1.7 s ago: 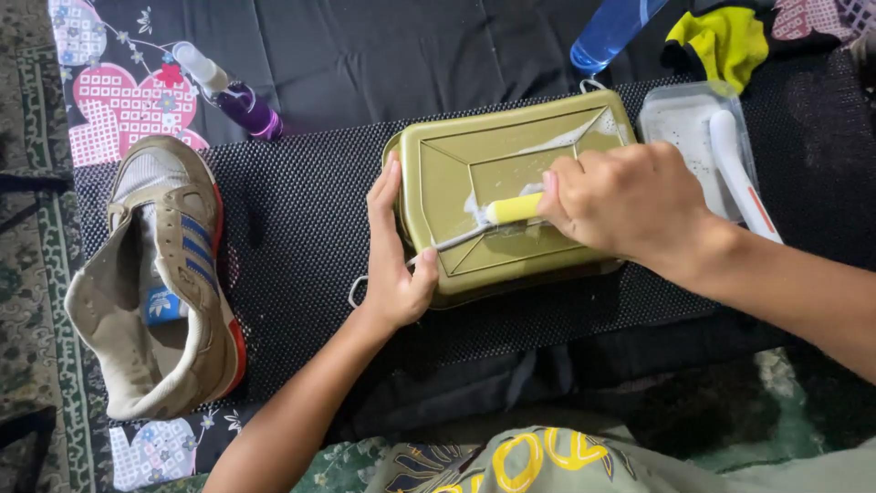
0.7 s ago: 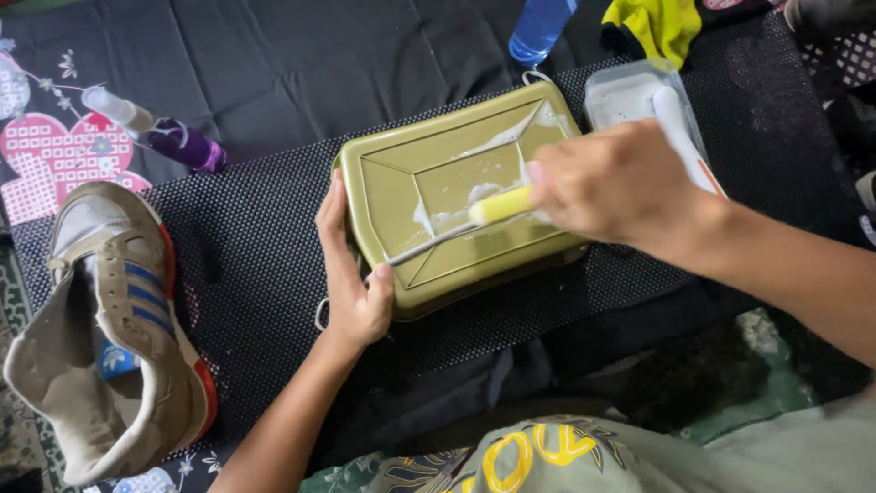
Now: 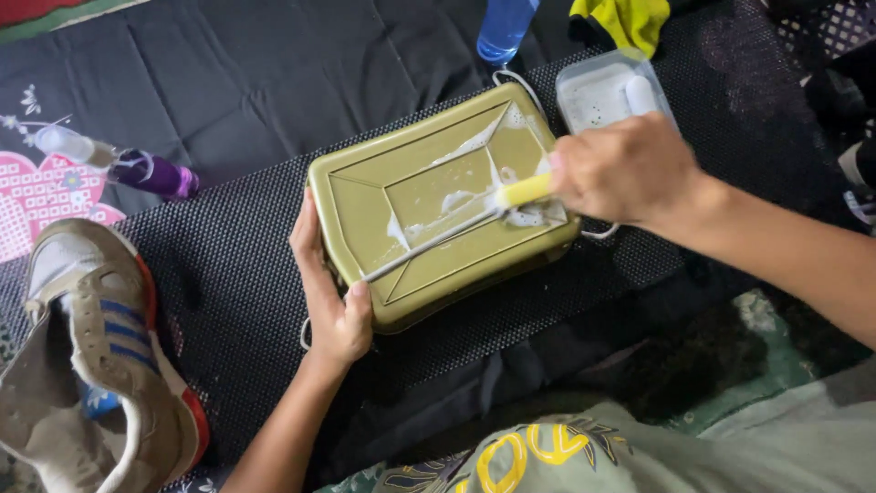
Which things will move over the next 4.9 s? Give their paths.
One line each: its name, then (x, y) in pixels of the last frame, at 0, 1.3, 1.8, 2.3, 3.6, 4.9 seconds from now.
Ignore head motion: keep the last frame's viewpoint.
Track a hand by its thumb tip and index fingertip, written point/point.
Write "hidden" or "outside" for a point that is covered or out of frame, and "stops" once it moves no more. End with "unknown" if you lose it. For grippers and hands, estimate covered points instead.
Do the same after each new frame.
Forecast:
small yellow-handled brush: (531, 190) (539, 181) (534, 195) (535, 194) (447, 228) (433, 242)
right hand: (556, 162)/(589, 175) (558, 158)/(597, 175) (554, 178)/(589, 184) (559, 172)/(591, 180) (468, 199)/(501, 210) (448, 220)/(485, 229)

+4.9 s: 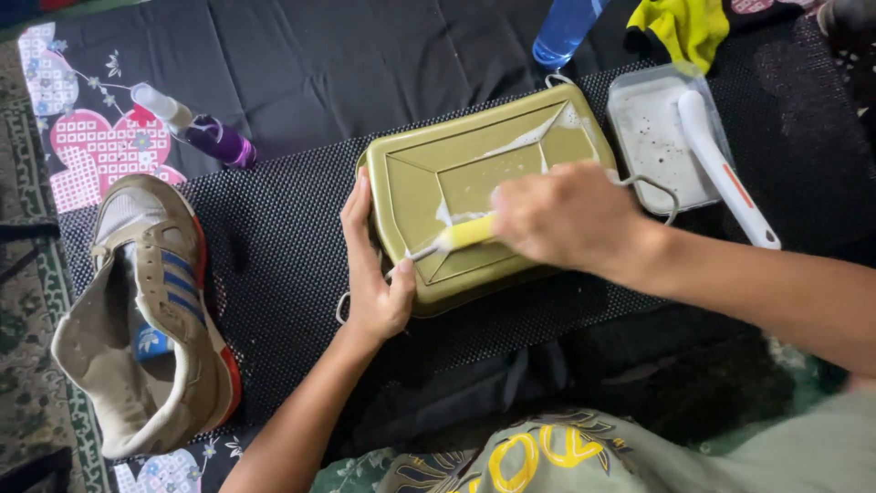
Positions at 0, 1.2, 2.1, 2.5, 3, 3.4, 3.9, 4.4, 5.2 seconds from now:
small yellow-handled brush: (476, 231) (551, 187) (593, 167) (682, 137) (685, 117) (669, 117) (662, 120) (672, 116) (707, 93)
left hand: (411, 262)/(361, 176) (417, 262)/(367, 174) (419, 259)/(373, 175) (429, 259)/(382, 175) (421, 255)/(370, 179) stops
right hand: (493, 212)/(528, 224) (573, 168)/(615, 178) (634, 132)/(668, 168) (726, 102)/(739, 158) (700, 113)/(728, 126) (675, 120)/(704, 124) (665, 122)/(694, 127) (679, 119)/(711, 127) (718, 97)/(739, 98)

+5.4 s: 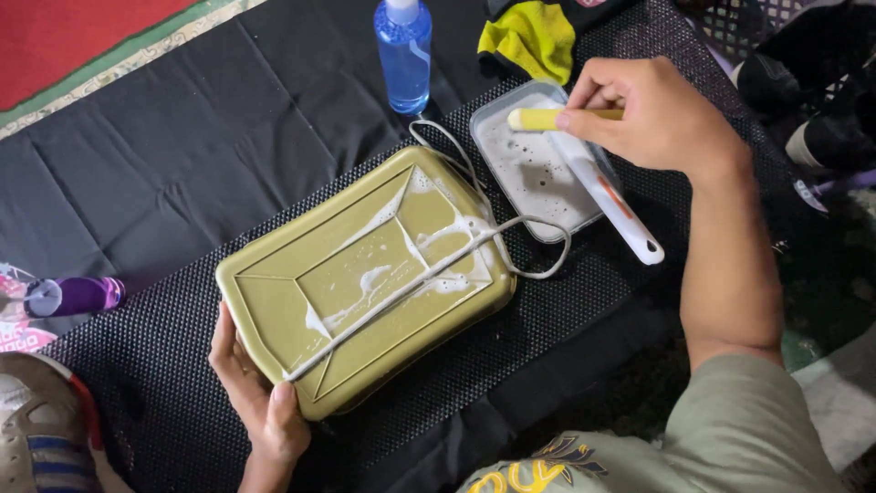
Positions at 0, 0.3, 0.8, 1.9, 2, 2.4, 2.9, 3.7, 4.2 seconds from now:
small yellow-handled brush: (550, 119) (549, 130) (519, 143) (364, 304) (398, 275) (377, 293) (438, 248) (441, 263) (463, 250)
left hand: (283, 385)/(220, 309) (283, 385)/(221, 308) (257, 408)/(204, 321) (281, 393)/(214, 311) stops
right hand: (562, 122)/(575, 119) (564, 132)/(571, 129) (547, 139)/(542, 131) (368, 271)/(401, 272) (408, 236)/(440, 245) (377, 264)/(415, 265) (454, 219)/(485, 223) (451, 225)/(488, 239) (476, 221)/(507, 227)

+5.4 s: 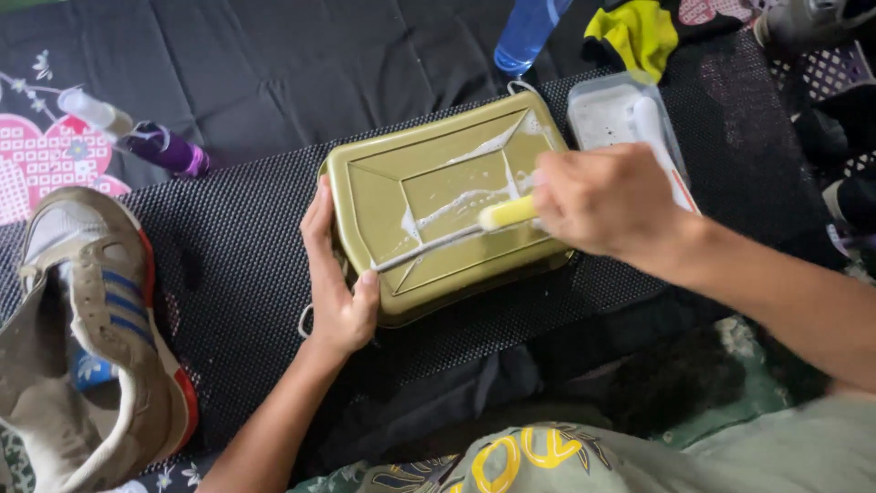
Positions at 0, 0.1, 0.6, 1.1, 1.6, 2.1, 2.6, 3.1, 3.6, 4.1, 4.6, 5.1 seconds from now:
small yellow-handled brush: (513, 212) (464, 228) (438, 231) (415, 251) (409, 259) (426, 245) (476, 218) (542, 199) (589, 187) (571, 188) (533, 200) (507, 213)
right hand: (539, 176)/(566, 194) (485, 196)/(513, 210) (460, 195)/(486, 201) (435, 216)/(462, 223) (427, 228)/(452, 223) (447, 217)/(469, 218) (498, 194)/(521, 204) (567, 171)/(594, 186) (628, 155)/(649, 181) (605, 154)/(629, 185) (562, 166)/(584, 190) (534, 183)/(555, 198)

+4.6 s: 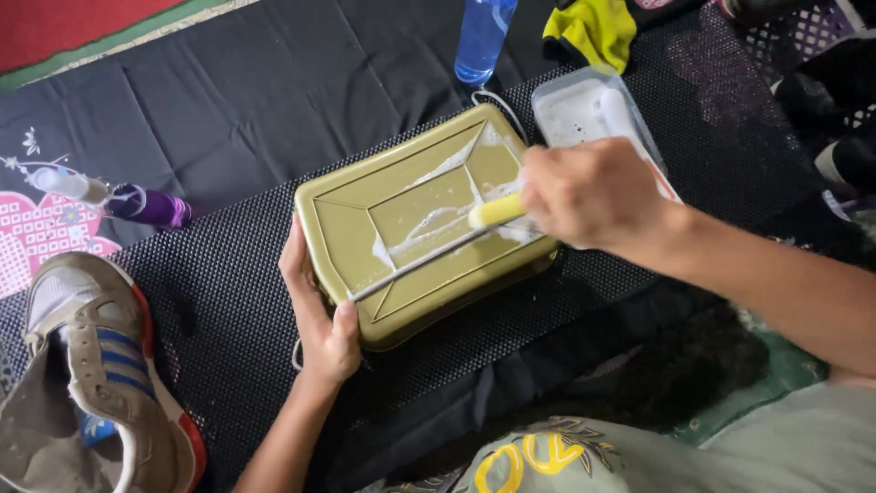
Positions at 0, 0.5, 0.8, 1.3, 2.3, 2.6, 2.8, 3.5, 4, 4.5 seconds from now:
small yellow-handled brush: (502, 210) (480, 225) (503, 212) (460, 228) (424, 245) (485, 216) (422, 256) (453, 245) (435, 249) (395, 265)
right hand: (525, 173)/(552, 193) (501, 193)/(525, 204) (532, 177)/(557, 187) (476, 191)/(510, 210) (443, 210)/(470, 223) (512, 189)/(531, 193) (433, 224)/(466, 232) (478, 210)/(501, 221) (456, 218)/(481, 224) (413, 234)/(440, 236)

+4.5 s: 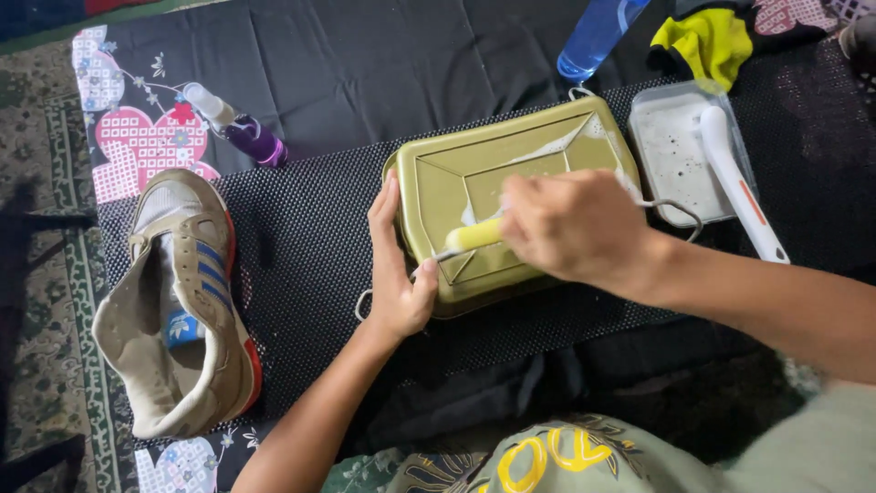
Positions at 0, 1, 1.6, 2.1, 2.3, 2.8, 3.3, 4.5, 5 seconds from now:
small yellow-handled brush: (480, 236) (469, 241) (512, 224) (502, 235) (464, 252) (518, 230) (562, 217) (585, 206) (532, 224)
right hand: (505, 208)/(530, 215) (491, 221)/(514, 224) (542, 200)/(561, 213) (534, 210)/(552, 216) (490, 228)/(510, 234) (547, 204)/(567, 217) (590, 190)/(612, 211) (618, 174)/(639, 201) (560, 195)/(582, 214)

